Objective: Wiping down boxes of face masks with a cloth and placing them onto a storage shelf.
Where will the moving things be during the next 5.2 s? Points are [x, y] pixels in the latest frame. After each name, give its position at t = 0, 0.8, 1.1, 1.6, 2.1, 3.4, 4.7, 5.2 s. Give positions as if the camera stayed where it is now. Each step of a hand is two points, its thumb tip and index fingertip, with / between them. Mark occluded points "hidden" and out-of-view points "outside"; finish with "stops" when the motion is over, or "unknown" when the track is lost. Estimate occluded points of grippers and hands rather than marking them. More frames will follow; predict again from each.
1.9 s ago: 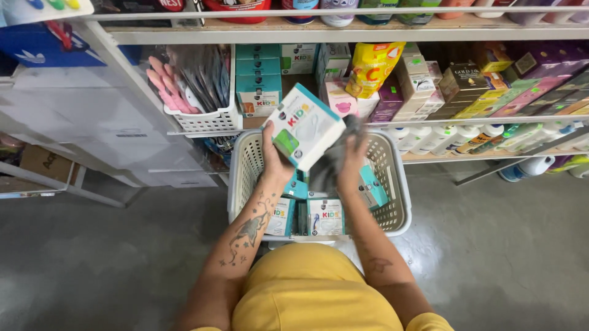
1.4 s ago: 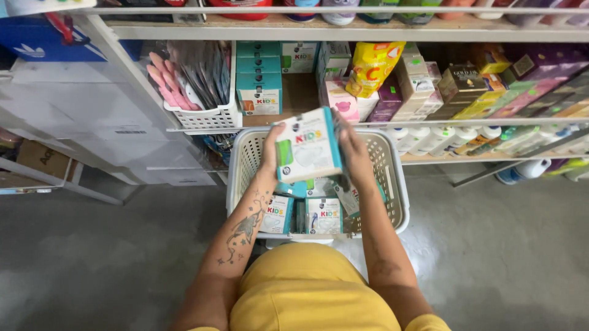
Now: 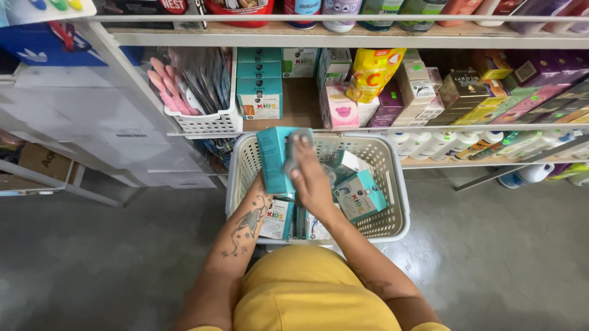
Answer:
gray cleaning cloth: [296, 154] [285, 149] [303, 144] [344, 163] [334, 144] [309, 141] [331, 120] [357, 123]
teal and white kids mask box with green label: [281, 160] [270, 169] [283, 170] [310, 142] [317, 142] [324, 126] [295, 123] [301, 135]
left hand: [271, 125]/[282, 133] [266, 120]/[278, 128] [262, 122]/[275, 129] [288, 124]/[299, 122] [320, 158]/[313, 126] [318, 158]/[305, 132] [273, 115]/[281, 119] [276, 121]/[296, 128]
right hand: [294, 167]/[293, 142] [282, 172]/[279, 146] [299, 155]/[304, 135] [323, 153]/[344, 118] [337, 134]/[342, 123] [316, 136]/[319, 116] [326, 135]/[340, 110] [353, 135]/[350, 125]

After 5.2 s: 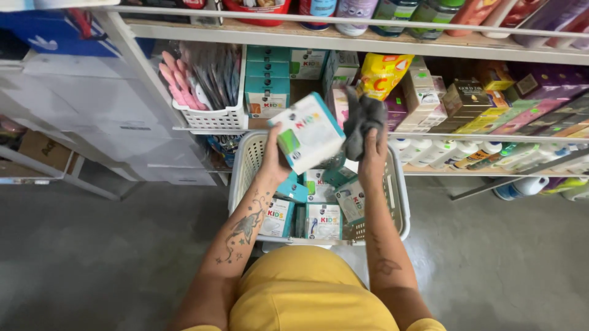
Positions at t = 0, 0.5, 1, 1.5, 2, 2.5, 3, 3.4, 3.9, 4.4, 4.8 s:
gray cleaning cloth: [363, 121] [341, 148] [329, 142] [327, 149] [310, 113] [295, 113] [290, 120] [286, 126] [296, 152] [291, 182] [306, 138]
teal and white kids mask box with green label: [306, 132] [311, 156] [315, 150] [293, 134] [283, 102] [265, 108] [259, 104] stops
teal and white kids mask box with orange label: [293, 191] [293, 191] [293, 191] [293, 191] [293, 191] [293, 191] [293, 191] [293, 191] [293, 191] [288, 185] [291, 164]
left hand: [283, 117]/[302, 125] [314, 144]/[300, 134] [322, 167]/[308, 135] [274, 117]/[275, 116] [270, 113]/[252, 91] [249, 116]/[237, 105] [241, 118]/[239, 118] [242, 111]/[247, 116] [275, 160]/[273, 149] [277, 189]/[280, 162] [290, 166]/[274, 142]
right hand: [359, 133]/[356, 123] [335, 133]/[339, 131] [327, 125]/[332, 136] [306, 156]/[316, 138] [296, 123]/[310, 100] [282, 126]/[294, 103] [277, 116]/[293, 114] [273, 120]/[288, 123] [290, 149]/[299, 148] [286, 194]/[292, 172] [301, 146]/[302, 134]

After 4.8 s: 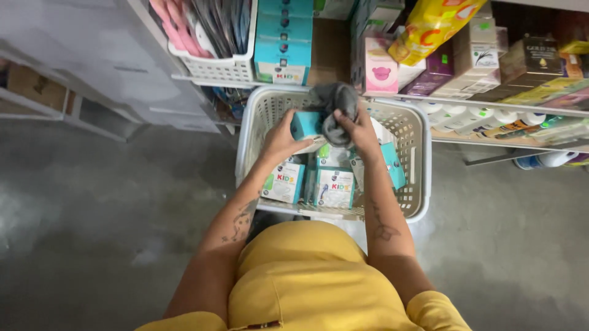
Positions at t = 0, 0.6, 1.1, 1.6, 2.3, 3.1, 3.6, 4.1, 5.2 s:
gray cleaning cloth: [337, 110] [311, 119] [326, 105] [379, 123] [401, 114] [387, 119] [382, 112] [381, 107] [399, 112]
teal and white kids mask box with orange label: [310, 129] [301, 136] [310, 97] [341, 105] [347, 87] [345, 132] [336, 115] [344, 103] [358, 94]
left hand: [315, 141]/[299, 110] [295, 146]/[298, 119] [307, 91]/[287, 86] [330, 94]/[316, 86] [339, 75]/[339, 88] [335, 106]/[371, 126] [330, 99]/[356, 105] [359, 130]/[349, 89] [378, 114]/[331, 74]
right hand: [331, 119]/[333, 104] [321, 112]/[321, 112] [300, 130]/[323, 105] [358, 121]/[370, 104] [390, 108]/[392, 116] [385, 108]/[394, 101] [372, 107]/[386, 79] [368, 112]/[381, 93] [363, 130]/[386, 105]

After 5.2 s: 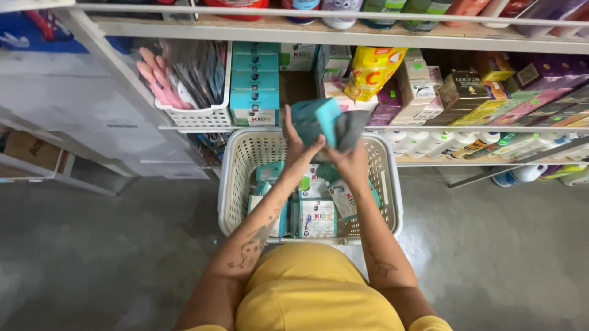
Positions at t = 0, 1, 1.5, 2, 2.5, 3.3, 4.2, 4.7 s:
gray cleaning cloth: [348, 131] [360, 135] [342, 123] [323, 134] [340, 135] [341, 125] [345, 143] [389, 136]
teal and white kids mask box with orange label: [316, 122] [311, 133] [314, 137] [309, 118] [310, 114] [317, 136] [313, 132] [312, 144]
left hand: [322, 132]/[283, 105] [313, 141]/[294, 114] [318, 152]/[305, 120] [306, 114]/[294, 118] [277, 107]/[297, 111] [326, 151]/[317, 125] [279, 127]/[299, 122] [289, 127]/[284, 140]
right hand: [319, 150]/[336, 128] [353, 128]/[364, 116] [339, 115]/[344, 103] [315, 144]/[321, 120] [331, 159]/[334, 153] [344, 140]/[348, 127] [352, 135]/[335, 129] [394, 130]/[403, 121]

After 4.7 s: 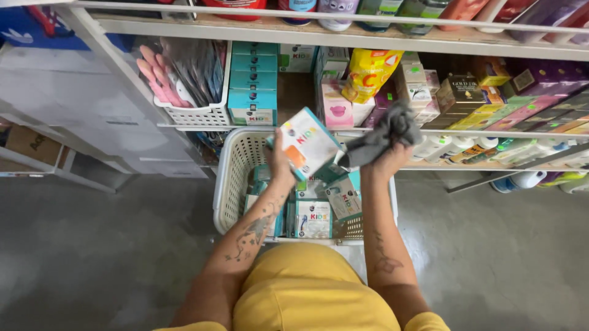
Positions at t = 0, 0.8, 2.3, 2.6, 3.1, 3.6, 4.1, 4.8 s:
gray cleaning cloth: [385, 136] [306, 146] [355, 150] [349, 129] [317, 123] [337, 143] [279, 122] [318, 96]
teal and white kids mask box with orange label: [306, 143] [310, 129] [339, 176] [322, 165] [287, 146] [299, 127] [310, 128] [291, 100]
left hand: [284, 127]/[280, 139] [301, 117]/[288, 120] [331, 148]/[319, 147] [311, 136]/[326, 140] [263, 112]/[291, 119] [280, 111]/[278, 113] [298, 146]/[286, 116] [285, 118]/[280, 81]
right hand: [389, 131]/[398, 121] [307, 160]/[309, 141] [347, 165]/[348, 155] [342, 145]/[352, 126] [311, 139]/[314, 125] [310, 145]/[346, 123] [274, 145]/[272, 131] [310, 123]/[318, 87]

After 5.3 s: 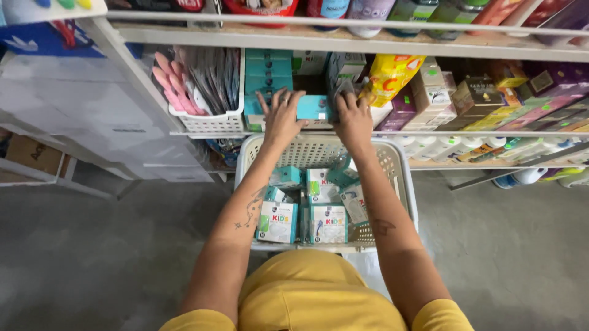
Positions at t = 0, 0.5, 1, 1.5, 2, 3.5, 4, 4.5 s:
gray cleaning cloth: [339, 103] [321, 125] [320, 130] [322, 117] [317, 105] [315, 151] [321, 206] [333, 193]
teal and white kids mask box with orange label: [313, 109] [317, 101] [315, 101] [314, 96] [312, 87] stops
teal and white kids mask box with green label: [278, 222] [278, 222] [278, 222] [278, 222] [278, 222] [278, 222] [282, 223] [306, 192]
left hand: [306, 124]/[303, 93] [295, 110]/[299, 84] [309, 124]/[316, 108] [313, 97]/[306, 105] [305, 89]/[303, 98] [309, 134]/[312, 129] [291, 232]/[289, 216] [303, 177]/[302, 164]
right hand: [333, 125]/[337, 97] [316, 133]/[325, 117] [311, 128]/[317, 112] [307, 114]/[319, 107] [305, 107]/[319, 95] [308, 155]/[311, 144] [315, 223]/[311, 205] [313, 201]/[321, 169]

